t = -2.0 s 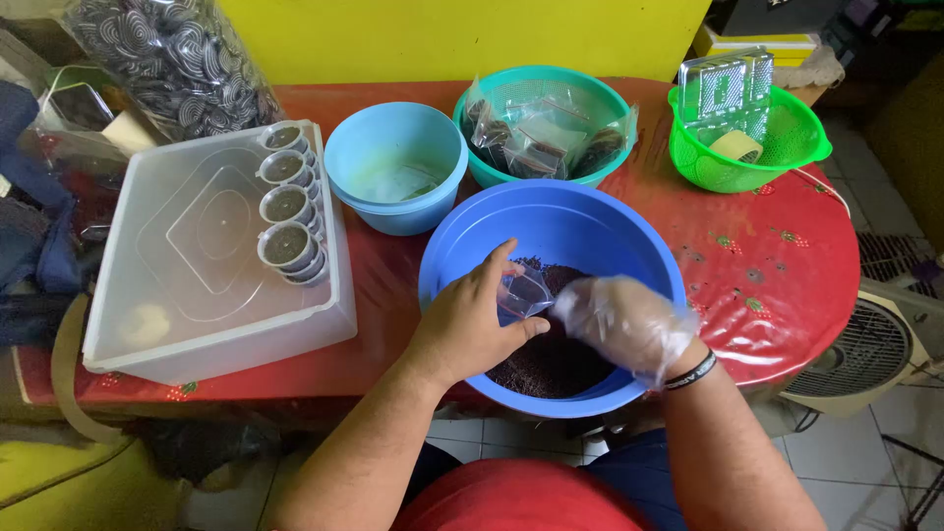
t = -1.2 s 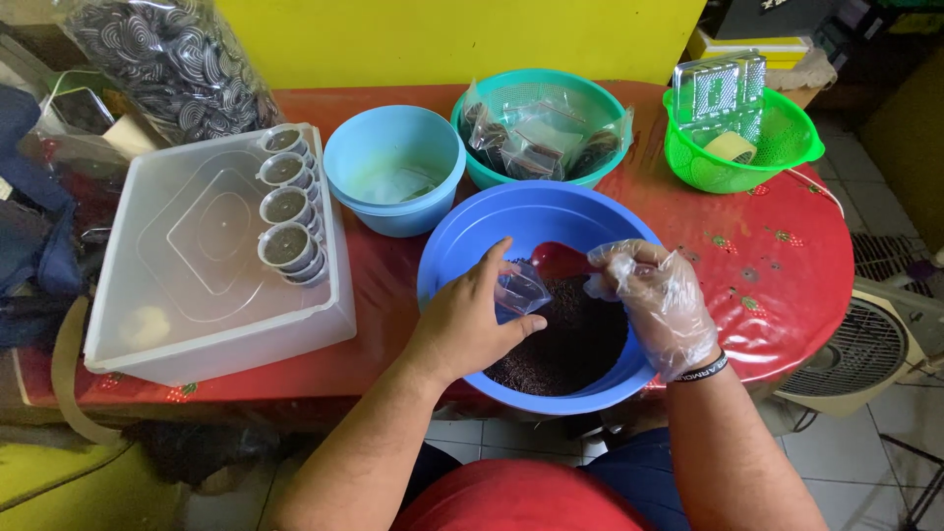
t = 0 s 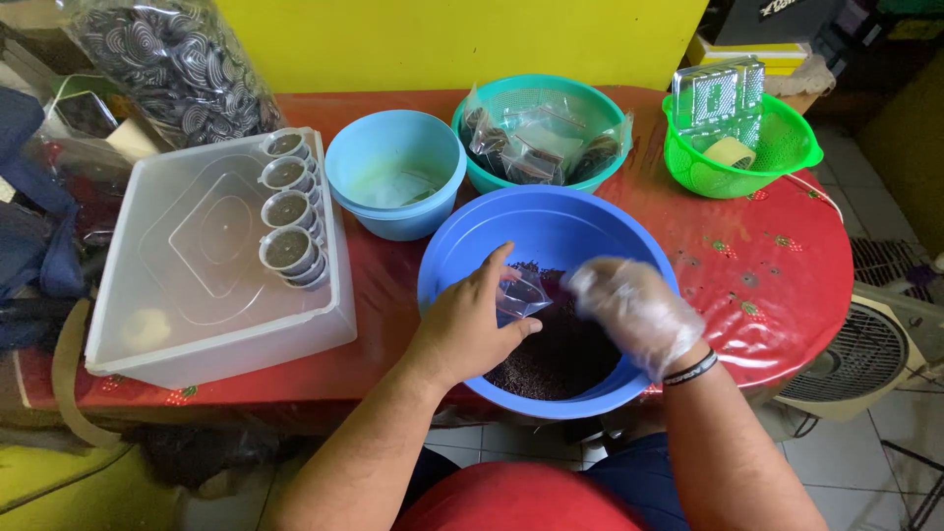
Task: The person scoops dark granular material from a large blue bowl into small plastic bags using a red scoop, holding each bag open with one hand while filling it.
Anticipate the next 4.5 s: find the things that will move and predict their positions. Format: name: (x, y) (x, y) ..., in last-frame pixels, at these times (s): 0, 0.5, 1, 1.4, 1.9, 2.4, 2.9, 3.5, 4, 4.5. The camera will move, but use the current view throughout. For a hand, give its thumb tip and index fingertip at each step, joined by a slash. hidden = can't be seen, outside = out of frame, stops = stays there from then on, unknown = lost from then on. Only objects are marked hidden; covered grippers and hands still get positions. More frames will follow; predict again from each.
red plastic scoop: (556, 286) (554, 305) (553, 289) (549, 341) (560, 252) (545, 341) (552, 258) (546, 320) (553, 261) (544, 326)
left hand: (531, 329)/(509, 245) (521, 321)/(503, 241) (522, 323)/(504, 240) (513, 320)/(496, 237) (522, 325)/(500, 238) (513, 322)/(503, 241) (515, 324)/(505, 244) (521, 328)/(502, 241) (524, 332)/(497, 241) (509, 324)/(498, 239)
right hand: (582, 292)/(568, 285) (593, 278)/(576, 282) (579, 283)/(566, 284) (559, 323)/(551, 313) (604, 252)/(590, 251) (554, 312)/(550, 321) (601, 262)/(588, 256) (563, 288)/(558, 306) (597, 258)/(578, 263) (571, 295)/(558, 300)

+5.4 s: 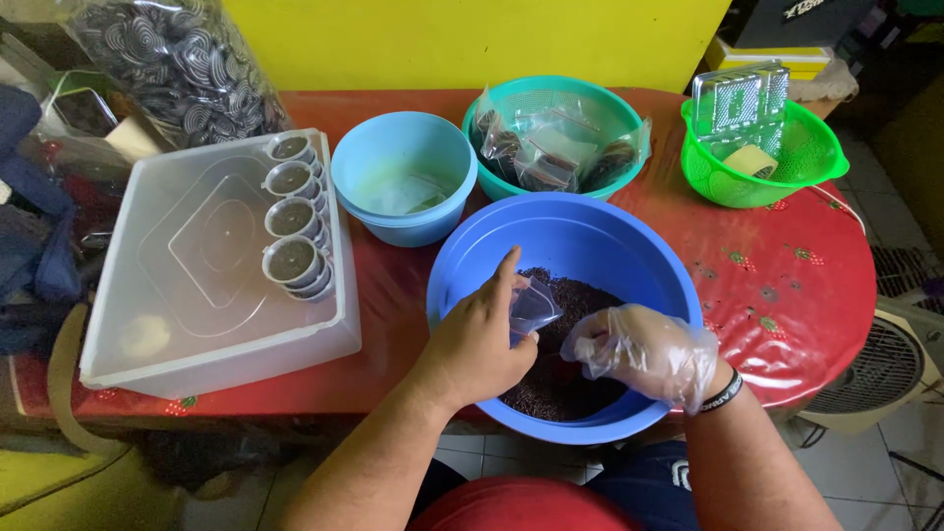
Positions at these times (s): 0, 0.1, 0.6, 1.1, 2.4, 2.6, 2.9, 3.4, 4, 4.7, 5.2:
red plastic scoop: (555, 364) (559, 358) (576, 271) (555, 370) (573, 320) (569, 273) (566, 330) (571, 316) (552, 356) (560, 284) (557, 358)
left hand: (525, 342)/(513, 248) (526, 339)/(511, 246) (528, 339)/(513, 245) (531, 327)/(514, 241) (541, 345)/(512, 246) (546, 353)/(511, 250) (548, 354)/(513, 249) (540, 352)/(516, 249) (538, 347)/(519, 250) (533, 342)/(517, 244) (532, 341)/(513, 246)
right hand: (571, 344)/(561, 341) (576, 325)/(568, 337) (640, 287)/(624, 280) (567, 342)/(562, 348) (598, 306)/(586, 310) (624, 283)/(607, 281) (590, 328)/(581, 330) (607, 294)/(583, 303) (570, 338)/(561, 342) (624, 287)/(608, 285) (575, 339)/(560, 342)

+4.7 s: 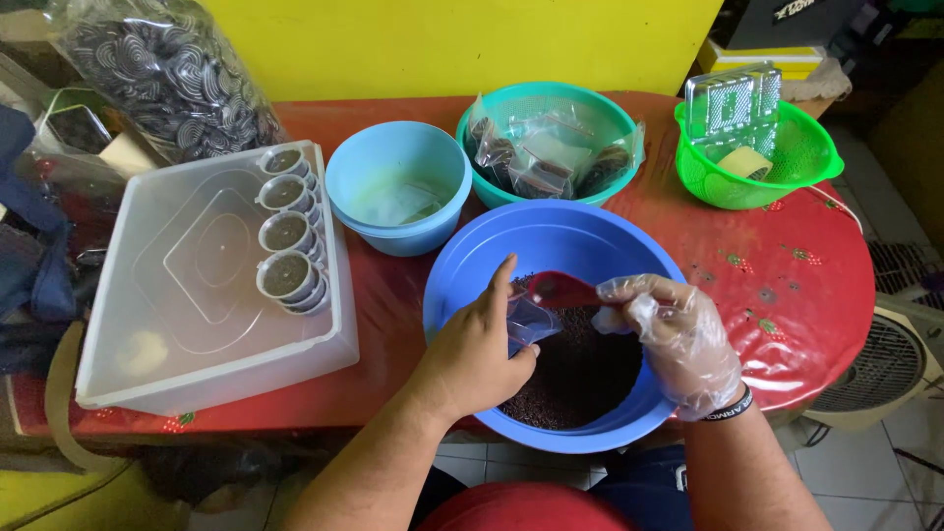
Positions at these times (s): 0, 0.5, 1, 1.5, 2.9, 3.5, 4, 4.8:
red plastic scoop: (555, 291) (554, 366) (574, 281) (550, 340) (558, 360) (558, 276) (556, 367) (563, 280)
right hand: (619, 293)/(603, 291) (572, 346)/(556, 349) (618, 276)/(604, 275) (574, 356)/(567, 340) (602, 329)/(592, 337) (623, 284)/(612, 283) (562, 331)/(559, 346) (618, 284)/(604, 281)

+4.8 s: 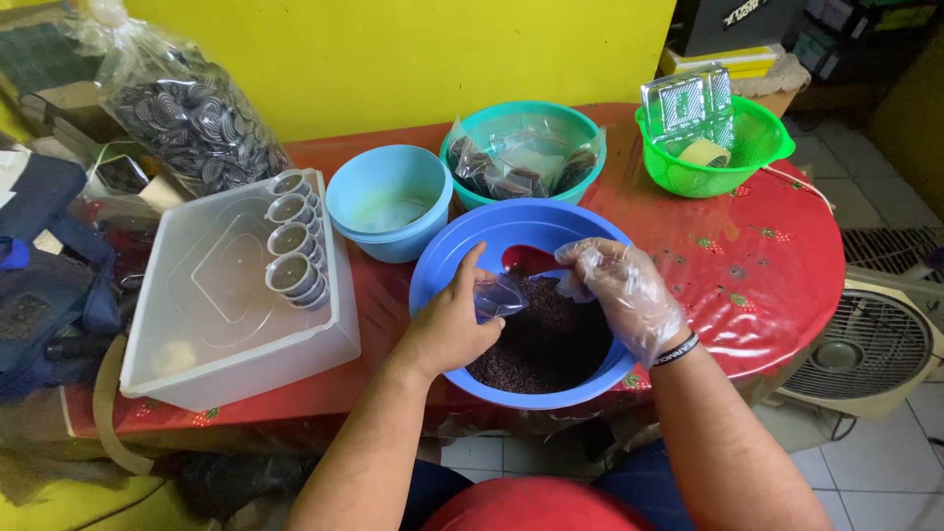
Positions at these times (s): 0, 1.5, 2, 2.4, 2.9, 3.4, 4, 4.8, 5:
red plastic scoop: (525, 261) (529, 269) (528, 350) (524, 307) (530, 287) (532, 338) (522, 280) (530, 341) (532, 321)
right hand: (572, 260)/(562, 260) (567, 263)/(554, 265) (545, 323)/(536, 333) (584, 276)/(570, 284) (557, 281)/(546, 281) (550, 306)/(542, 326) (573, 273)/(560, 270) (549, 295)/(541, 315) (586, 272)/(575, 285)

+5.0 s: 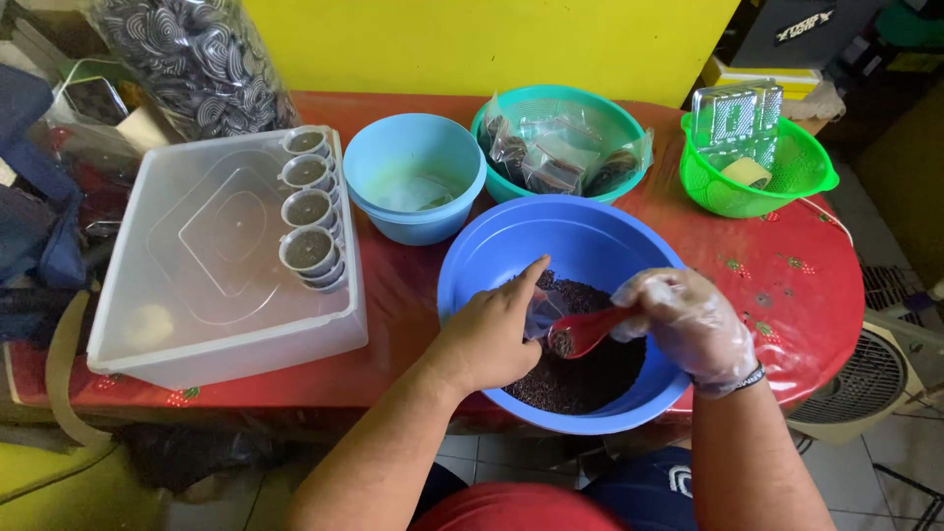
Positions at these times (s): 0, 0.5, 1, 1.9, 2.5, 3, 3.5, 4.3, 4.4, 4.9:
red plastic scoop: (574, 335) (576, 274) (573, 358) (589, 273) (639, 360) (641, 320) (639, 321) (673, 302) (664, 306) (655, 330)
left hand: (533, 341)/(547, 256) (537, 342)/(541, 256) (546, 326)/(527, 249) (547, 347)/(547, 262) (532, 324)/(535, 299) (544, 321)/(544, 324) (557, 324)/(536, 320) (552, 333)/(552, 264) (540, 321)/(555, 261) (535, 314)/(531, 243)
right hand: (644, 290)/(625, 302) (635, 274)/(616, 271) (579, 337)/(571, 339) (635, 274)/(613, 271) (649, 316)/(632, 327) (677, 307)/(656, 308) (684, 322)/(660, 318) (711, 322)/(697, 307) (697, 322)/(695, 310) (703, 325)/(684, 322)

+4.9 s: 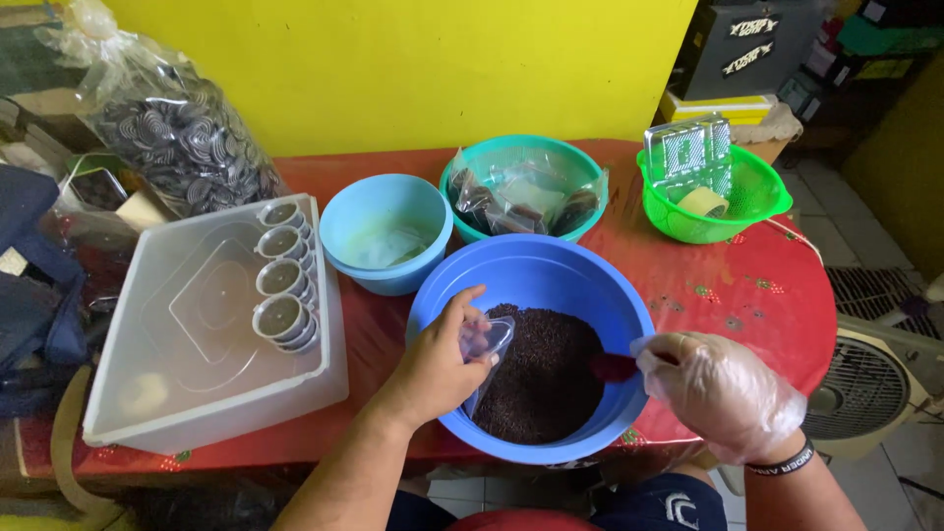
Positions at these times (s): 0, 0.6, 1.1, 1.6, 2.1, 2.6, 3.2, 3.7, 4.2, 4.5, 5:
red plastic scoop: (611, 367) (540, 306) (552, 350) (533, 316) (525, 333) (512, 376) (534, 377) (559, 403) (546, 402) (548, 393) (551, 392)
small clear plastic bag: (485, 345) (477, 335) (474, 348) (475, 349) (480, 343) (481, 346) (496, 348) (508, 347) stops
left hand: (492, 360)/(485, 293) (478, 349)/(471, 275) (464, 348)/(478, 289) (461, 364)/(481, 284) (466, 341)/(459, 270) (478, 344)/(465, 273) (486, 350)/(483, 283) (507, 359)/(492, 287) (507, 360)/(504, 292) (514, 371)/(508, 294) (508, 373)/(506, 294)
right hand: (652, 361)/(638, 357) (539, 309)/(543, 304) (552, 387)/(560, 386) (542, 325)/(542, 298) (532, 351)/(545, 349) (519, 367)/(528, 358) (569, 351)/(565, 345) (572, 372)/(559, 370) (549, 383)/(542, 375) (548, 369)/(549, 367) (586, 341)/(565, 334)

